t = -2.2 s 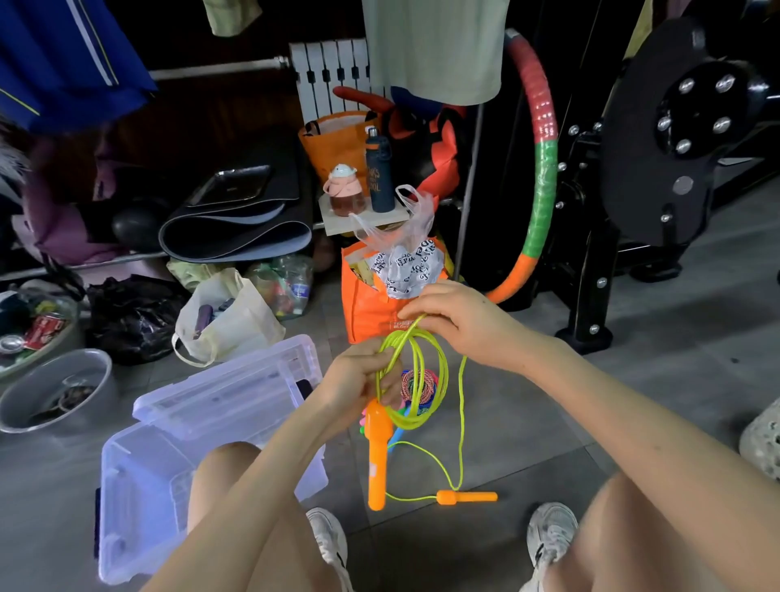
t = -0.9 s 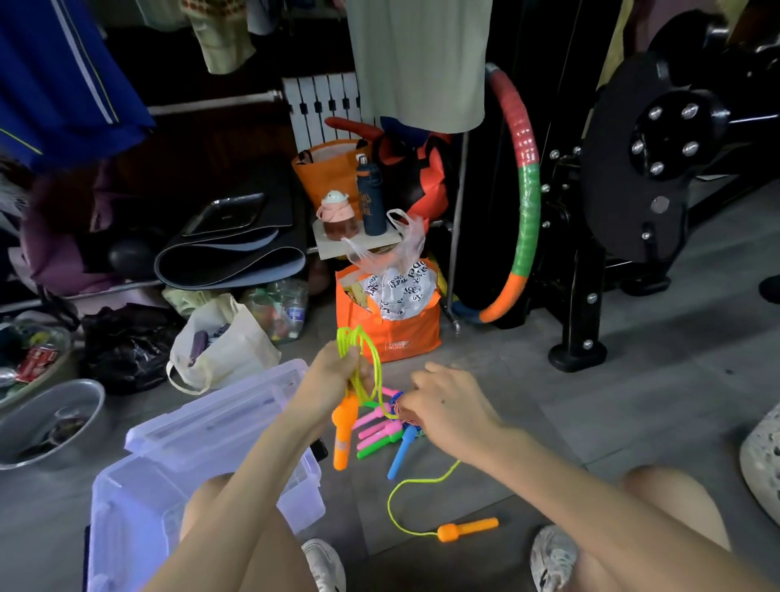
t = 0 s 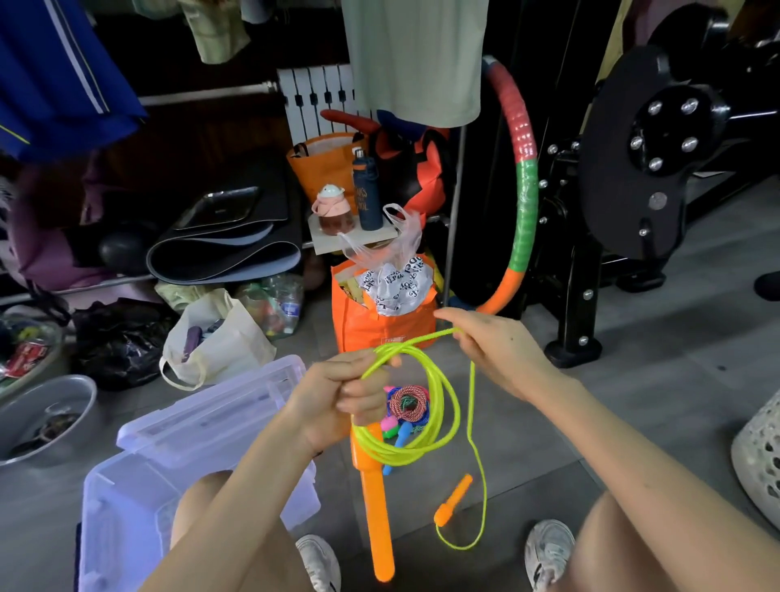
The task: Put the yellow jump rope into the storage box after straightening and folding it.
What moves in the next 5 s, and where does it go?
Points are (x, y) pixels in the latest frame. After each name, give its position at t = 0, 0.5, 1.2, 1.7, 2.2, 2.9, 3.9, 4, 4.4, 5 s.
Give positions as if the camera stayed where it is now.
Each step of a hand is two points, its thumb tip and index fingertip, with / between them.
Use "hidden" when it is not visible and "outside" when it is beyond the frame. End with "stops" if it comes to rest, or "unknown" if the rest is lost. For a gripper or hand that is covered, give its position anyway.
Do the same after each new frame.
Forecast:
yellow jump rope with orange handles: (405, 409) (345, 343) (382, 408) (410, 428) (346, 358) (359, 367) (409, 413) (397, 397) (352, 359) (311, 347)
left hand: (388, 365)/(403, 365) (322, 317)/(332, 312) (389, 380)/(399, 394) (403, 391)/(416, 398) (326, 337)/(335, 323) (357, 334)/(363, 349) (392, 378)/(387, 383) (373, 367)/(352, 366) (325, 336)/(348, 332) (276, 321)/(267, 324)
right hand: (462, 334)/(437, 311) (491, 382)/(491, 385) (392, 395)/(387, 395) (446, 362)/(416, 359) (477, 395)/(477, 404) (415, 405)/(418, 418) (477, 323)/(468, 320) (473, 342)/(476, 345) (461, 397)/(474, 407) (442, 404)/(436, 395)

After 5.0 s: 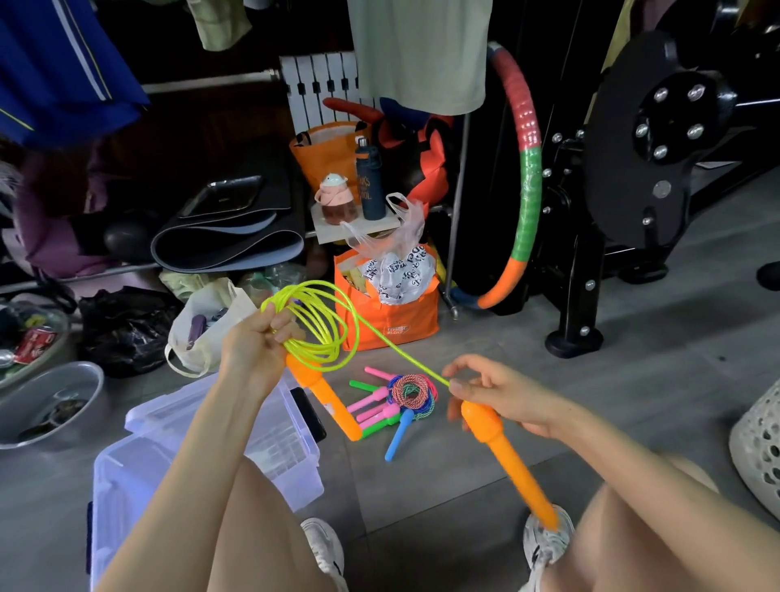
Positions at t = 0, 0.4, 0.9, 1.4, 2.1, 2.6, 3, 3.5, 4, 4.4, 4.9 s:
yellow jump rope with orange handles: (316, 330) (318, 333) (370, 350) (398, 337) (398, 331) (336, 337) (353, 363) (371, 360) (384, 365) (388, 359) (389, 350)
left hand: (281, 305)/(273, 307) (279, 320)/(277, 313) (337, 330)/(332, 325) (367, 313)/(357, 315) (374, 306)/(387, 300) (312, 307)/(297, 310) (355, 338)/(332, 338) (354, 318)/(340, 327) (369, 326)/(349, 335) (367, 318)/(350, 331) (367, 300)/(348, 318)
right hand: (444, 386)/(439, 377) (470, 327)/(455, 328) (461, 306)/(468, 287) (425, 324)/(422, 331) (412, 392)/(406, 381) (514, 368)/(536, 369) (498, 293)/(496, 286) (434, 368)/(394, 327) (417, 339)/(405, 316) (446, 315)/(462, 283) (409, 344)/(406, 308)

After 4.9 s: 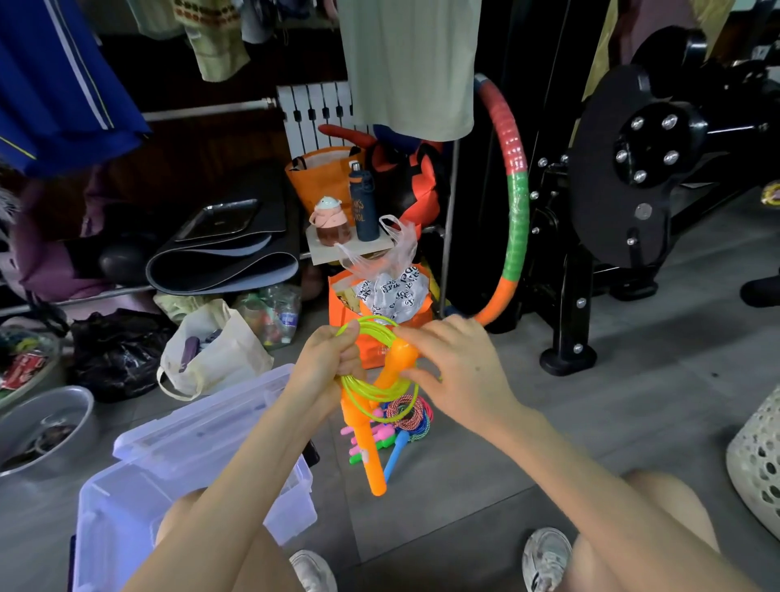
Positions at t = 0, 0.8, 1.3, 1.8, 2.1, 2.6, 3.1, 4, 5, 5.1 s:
yellow jump rope with orange handles: (379, 372) (396, 360) (397, 350) (375, 368) (403, 378) (408, 363) (418, 385) (421, 307) (401, 341) (403, 345)
left hand: (358, 322)/(339, 341) (364, 309)/(349, 332) (364, 306)/(348, 327) (347, 314)/(335, 331) (385, 326)/(373, 343) (392, 339)/(392, 360) (438, 323)/(428, 321) (390, 287)/(394, 295) (374, 322)/(372, 341) (375, 323)/(373, 343)
right hand: (399, 367)/(396, 330) (464, 332)/(440, 324) (396, 401)/(386, 384) (479, 423)/(461, 398) (422, 386)/(402, 351) (425, 330)/(428, 349) (410, 341)/(409, 349) (421, 364)/(392, 405) (438, 369)/(465, 295) (439, 363)/(467, 292)

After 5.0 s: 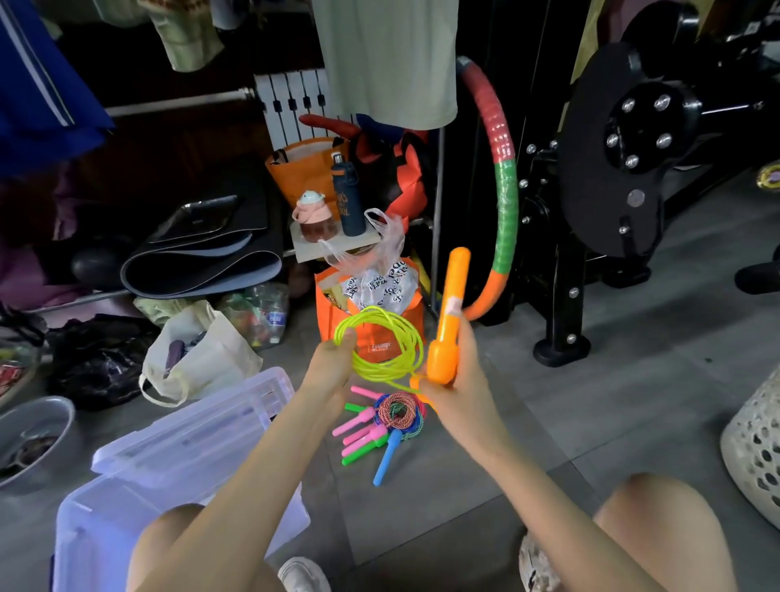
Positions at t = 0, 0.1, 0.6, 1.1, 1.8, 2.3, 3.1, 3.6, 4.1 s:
yellow jump rope with orange handles: (381, 348) (384, 353) (384, 369) (377, 366) (404, 374) (399, 327) (387, 342) (374, 317) (415, 299)
left hand: (353, 327)/(352, 346) (354, 328)/(354, 348) (376, 366)/(357, 363) (372, 342)/(358, 372) (395, 343)/(390, 367) (373, 323)/(388, 330) (397, 327)/(385, 335) (330, 284)/(391, 317) (412, 385)/(398, 337)
right hand: (420, 378)/(446, 298) (420, 372)/(448, 294) (418, 389)/(423, 331) (418, 386)/(399, 359) (427, 355)/(411, 352) (397, 375)/(406, 364) (432, 346)/(445, 302) (384, 278)/(381, 275) (447, 249)/(448, 258)

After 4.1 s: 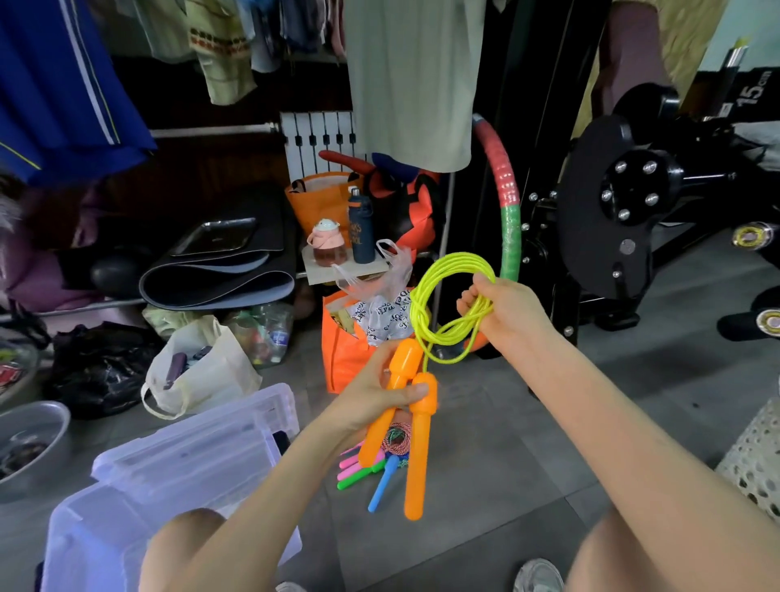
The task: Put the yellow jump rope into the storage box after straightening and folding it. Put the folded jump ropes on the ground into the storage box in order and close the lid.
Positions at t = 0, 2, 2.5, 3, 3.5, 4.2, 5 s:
yellow jump rope with orange handles: (446, 315) (290, 425) (227, 493) (239, 505) (243, 497) stops
red-and-white jump rope with pink handles: (395, 438) (395, 438) (395, 438) (395, 438) (395, 438) (399, 438) (309, 365)
left hand: (436, 393)/(422, 351) (267, 457)/(255, 458) (229, 527)/(210, 526) (235, 530)/(229, 544) (300, 424)/(305, 420) (384, 432)/(378, 429) (299, 375)/(297, 377)
right hand: (470, 276)/(471, 284) (306, 410)/(304, 397) (225, 463)/(235, 472) (247, 480)/(239, 477) (382, 425)/(381, 422) (407, 439)/(412, 446) (323, 362)/(323, 347)

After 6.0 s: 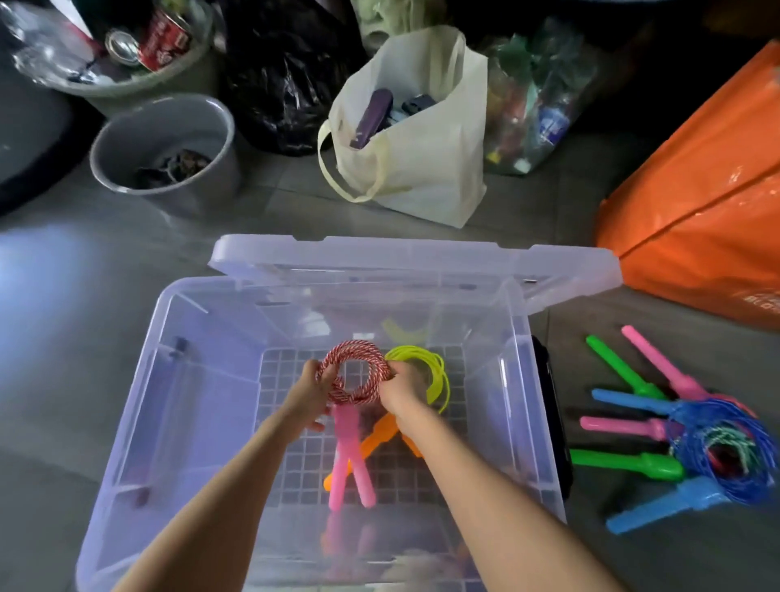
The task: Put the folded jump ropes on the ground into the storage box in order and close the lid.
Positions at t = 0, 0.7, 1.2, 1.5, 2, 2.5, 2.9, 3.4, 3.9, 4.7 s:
blue and green jump rope bundle: (719, 449) (719, 449) (716, 447) (719, 443) outside outside (434, 454) (405, 404) (412, 379) (455, 384)
left hand: (335, 362)/(332, 372) (648, 352)/(640, 346) (701, 424)/(679, 398) (691, 429)/(665, 406) (731, 426)/(711, 364) outside (377, 468)/(388, 345) (385, 369)/(392, 380) (378, 355)/(375, 347) (692, 381)/(691, 377)
right hand: (382, 375)/(372, 375) (753, 445)/(762, 433) (710, 460)/(720, 469) (742, 454)/(749, 463) outside unknown

